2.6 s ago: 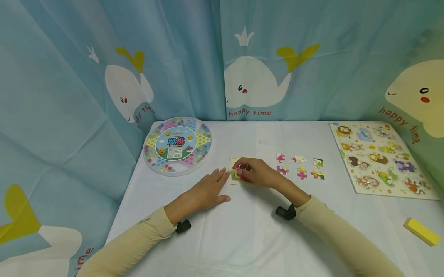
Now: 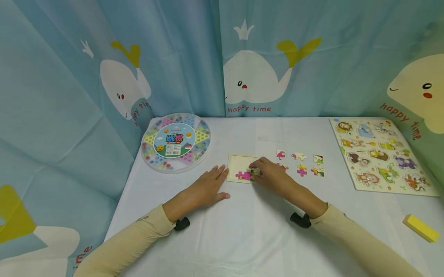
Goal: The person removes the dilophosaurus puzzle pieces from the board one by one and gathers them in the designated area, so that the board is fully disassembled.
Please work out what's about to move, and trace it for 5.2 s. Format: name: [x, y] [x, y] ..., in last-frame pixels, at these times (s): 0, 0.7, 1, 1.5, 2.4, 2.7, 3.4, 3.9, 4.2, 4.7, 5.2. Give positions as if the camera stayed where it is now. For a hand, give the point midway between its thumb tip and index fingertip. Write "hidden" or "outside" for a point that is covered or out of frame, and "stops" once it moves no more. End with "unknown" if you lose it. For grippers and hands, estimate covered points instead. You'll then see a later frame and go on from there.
mostly pink edge puzzle piece: [243, 175] [243, 176] [243, 176] [243, 176] [248, 180] [272, 174] [306, 181] [302, 184] stops
right hand: [260, 174] [252, 177] [252, 178] [252, 178] [260, 178] [284, 172] [318, 179] [312, 182] [311, 181] [281, 174] [259, 177]

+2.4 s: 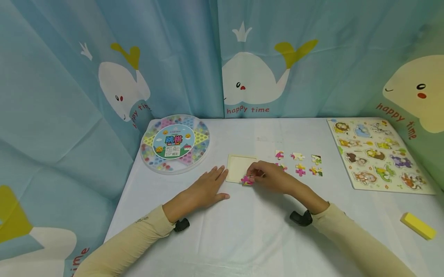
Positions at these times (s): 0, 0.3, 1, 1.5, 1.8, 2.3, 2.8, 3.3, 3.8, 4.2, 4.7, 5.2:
mostly pink edge puzzle piece: [247, 180] [271, 174] [305, 180] [301, 183] stops
green leafy corner puzzle piece: [252, 176] [252, 176] [252, 176] [252, 176] [252, 176] [252, 176] [251, 176] [251, 176] [251, 175] [253, 175] [288, 169] hidden
right hand: [260, 178] [283, 172] [317, 179] [311, 182] [310, 180] [280, 174] [258, 177] [258, 177] [259, 177] [263, 173] [298, 170] unknown

